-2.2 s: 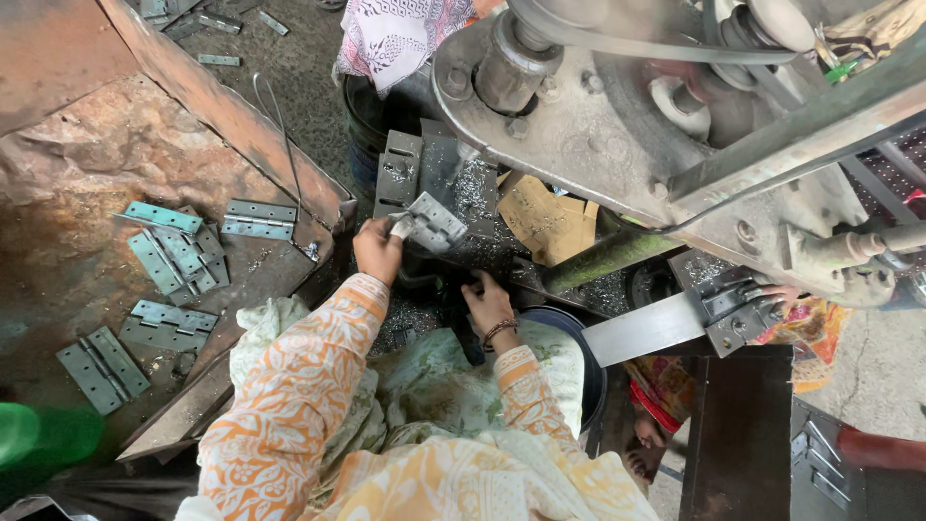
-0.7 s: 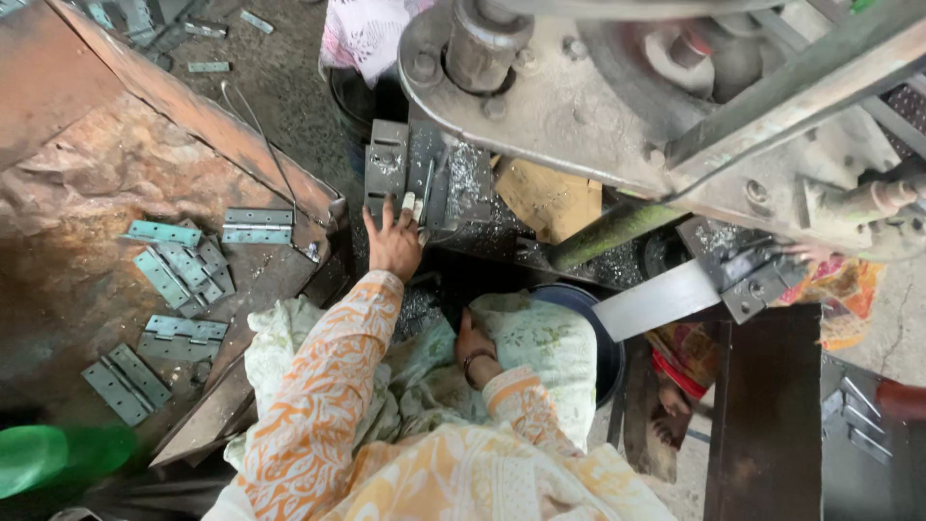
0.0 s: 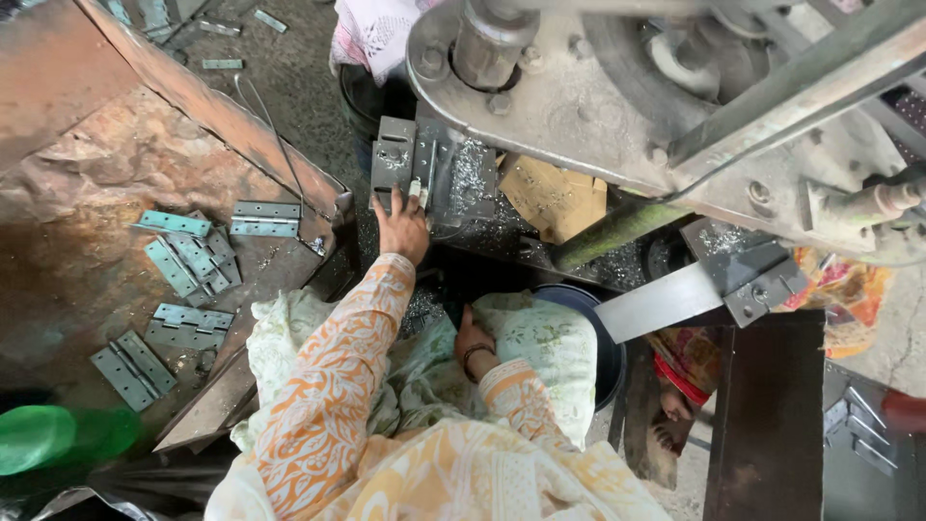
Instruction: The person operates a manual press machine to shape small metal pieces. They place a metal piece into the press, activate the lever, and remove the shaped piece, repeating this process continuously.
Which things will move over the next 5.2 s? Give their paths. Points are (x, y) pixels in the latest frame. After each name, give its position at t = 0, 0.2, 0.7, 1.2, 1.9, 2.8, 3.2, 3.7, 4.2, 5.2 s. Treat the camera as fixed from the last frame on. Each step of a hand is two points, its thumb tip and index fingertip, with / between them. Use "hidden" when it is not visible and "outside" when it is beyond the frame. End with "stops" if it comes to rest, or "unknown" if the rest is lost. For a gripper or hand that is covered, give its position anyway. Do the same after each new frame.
steel butt hinge: (431, 177) (428, 177) (433, 156) (427, 150) (436, 150) stops
steel butt hinge: (188, 327) (188, 327) (188, 327) (188, 327) (188, 327) (211, 324) (197, 330) (201, 314) (199, 322) (424, 223)
bent press lever with dark green grip: (454, 310) (453, 309) (453, 309) (449, 314) (449, 301) (454, 297) (451, 299) (458, 288) (465, 300) (457, 295)
left hand: (428, 221)/(418, 206) (423, 229)/(415, 212) (430, 212)/(418, 201) (420, 203)/(413, 186) (257, 266)/(244, 246) (211, 327)/(158, 316) (191, 329)/(150, 325) (182, 316)/(161, 317) (177, 305)/(159, 298) (401, 211)/(411, 201)

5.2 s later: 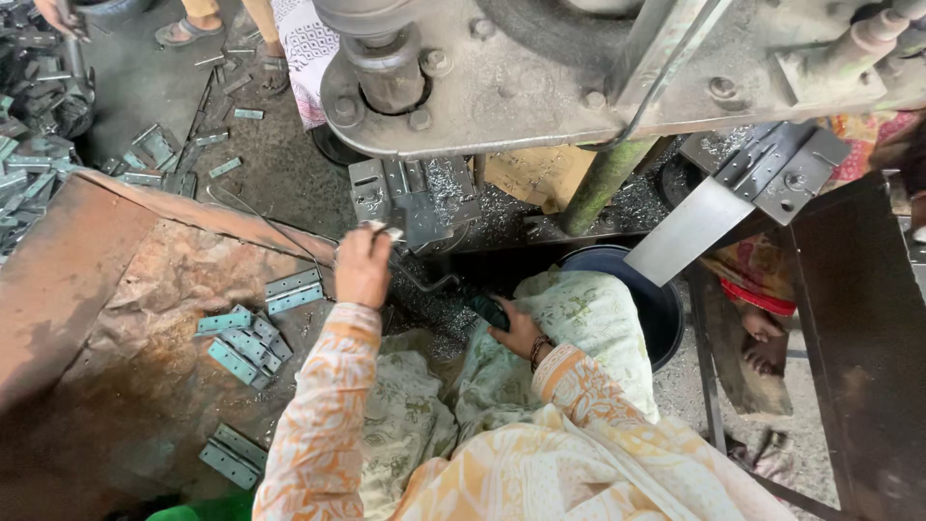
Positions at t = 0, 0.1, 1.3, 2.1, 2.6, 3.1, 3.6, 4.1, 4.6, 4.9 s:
steel butt hinge: (402, 255) (419, 224) (413, 203) (409, 190) (410, 176) (414, 185) (415, 183) (415, 211) (419, 208) (434, 247)
left hand: (378, 251)/(383, 239) (414, 256)/(420, 241) (415, 242)/(408, 230) (418, 239)/(405, 230) (411, 231)/(404, 215) (409, 224)/(403, 206) (409, 220)/(402, 201) (420, 261)/(414, 248) (415, 249)/(415, 237) (402, 255)/(398, 241)
right hand: (490, 331)/(494, 295) (490, 330)/(494, 295) (492, 326)/(505, 312) (490, 327)/(502, 310) (490, 329)/(500, 317) (492, 333)/(506, 319) (496, 335)/(507, 320) (490, 323)/(503, 308) (488, 322)/(504, 307) (470, 275)/(481, 248)

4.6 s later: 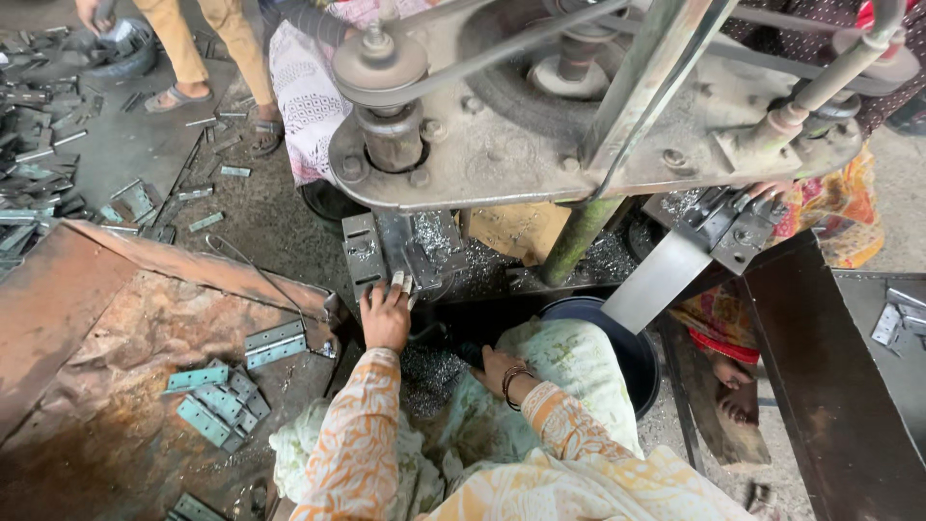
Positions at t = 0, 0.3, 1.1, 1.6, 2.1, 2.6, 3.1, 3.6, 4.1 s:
steel butt hinge: (409, 263) (424, 301) (407, 274) (404, 268) (401, 257) (400, 252) (399, 243) (402, 241) (401, 235)
left hand: (403, 304)/(403, 292) (391, 309)/(387, 296) (421, 312)/(404, 292) (409, 312)/(399, 297) (406, 287)/(396, 286) (408, 293)/(396, 285) (405, 281)/(397, 269) (401, 276)/(393, 266) (403, 271)/(394, 262)
right hand: (473, 375)/(488, 360) (456, 328)/(466, 302) (442, 330)/(435, 295) (481, 388)/(477, 357) (486, 392)/(478, 353) (481, 383)/(473, 344) (486, 376)/(478, 338) (488, 385)/(480, 349) (487, 382)/(478, 342)

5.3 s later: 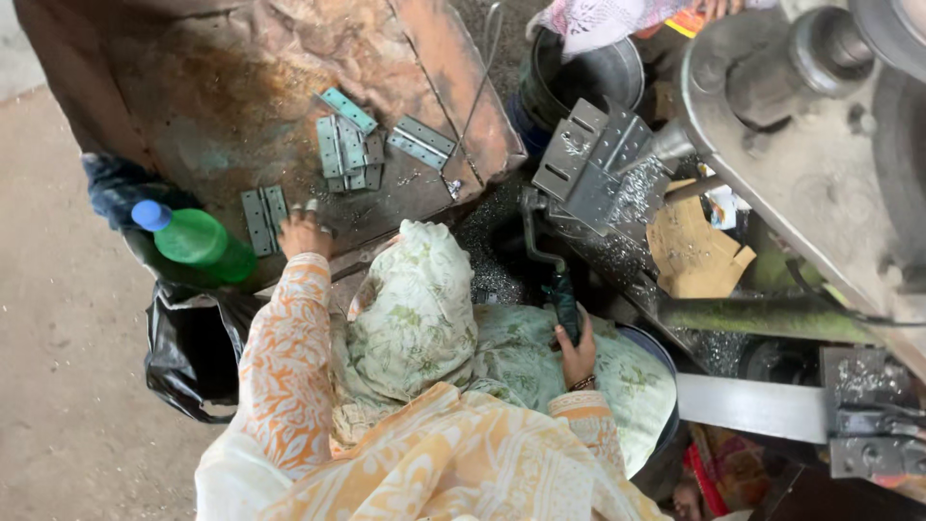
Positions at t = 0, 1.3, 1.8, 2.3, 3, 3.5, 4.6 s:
steel butt hinge: (265, 220) (372, 159) (592, 252) (578, 259) (593, 205) (592, 194) (604, 174)
left hand: (323, 232)/(312, 211) (356, 177)/(344, 146) (565, 255)/(578, 230) (565, 261)/(578, 235) (581, 240)/(585, 212) (568, 226)/(573, 209) (585, 208)/(579, 193)
right hand: (557, 326)/(576, 305) (564, 322)/(585, 301) (603, 287)/(600, 280) (593, 291)/(586, 282) (576, 294)/(596, 276) (551, 333)/(568, 329) (558, 324)/(575, 322)

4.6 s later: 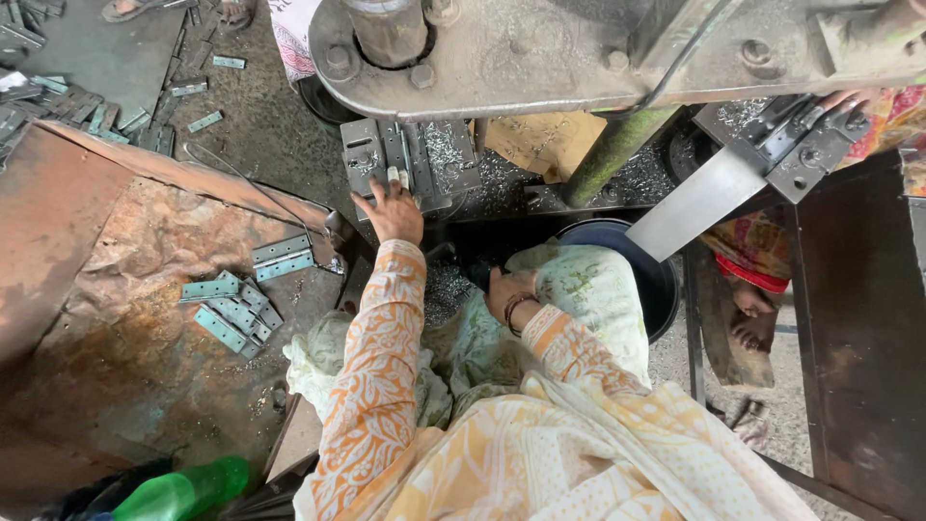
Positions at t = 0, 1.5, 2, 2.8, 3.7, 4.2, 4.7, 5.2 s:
steel butt hinge: (407, 159) (404, 146) (403, 144) (402, 148) (404, 203) (430, 199) (408, 182) (414, 177)
bent press lever with dark green grip: (477, 272) (480, 277) (473, 266) (475, 272) (467, 254) (474, 273) stops
left hand: (412, 199)/(401, 192) (412, 197)/(402, 189) (400, 190)/(395, 173) (406, 190)/(394, 179) (389, 225)/(387, 209) (386, 214)/(369, 190) (422, 222)/(407, 204) (412, 228)/(406, 203)
right hand: (486, 296)/(499, 281) (490, 302)/(499, 285) (485, 290)/(497, 276) (486, 298)/(498, 281) (470, 266)/(484, 241) (470, 206)/(475, 195) (454, 244)/(444, 211) (491, 297)/(495, 276)

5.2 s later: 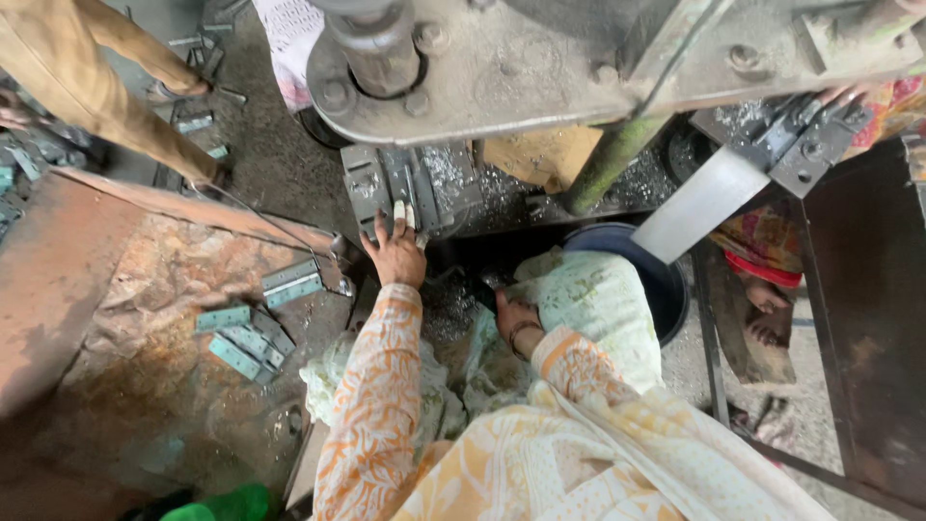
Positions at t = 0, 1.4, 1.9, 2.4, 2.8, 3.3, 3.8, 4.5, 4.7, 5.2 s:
steel butt hinge: (412, 195) (403, 166) (403, 174) (392, 150) stops
bluish steel butt hinge: (221, 317) (221, 317) (221, 317) (221, 317) (221, 317) (208, 329) (222, 342) (335, 244) (340, 239) (327, 242)
bent press lever with dark green grip: (482, 289) (478, 284) (479, 291) (478, 286) (461, 282) (462, 278) (473, 278) (469, 280) stops
left hand: (412, 246)/(405, 221) (405, 223)/(400, 206) (400, 211)/(394, 199) (374, 232)/(364, 215) (269, 353)/(250, 345) (226, 324)/(204, 345) (229, 348)/(200, 363) (321, 281)/(283, 255) (321, 276)/(289, 252) (309, 283)/(278, 265)
right hand: (495, 309)/(497, 288) (501, 304)/(494, 283) (497, 312)/(494, 286) (494, 309)/(493, 280) (495, 309)/(492, 272) (502, 307)/(498, 271) (511, 305)/(504, 268) (498, 308)/(494, 270) stops

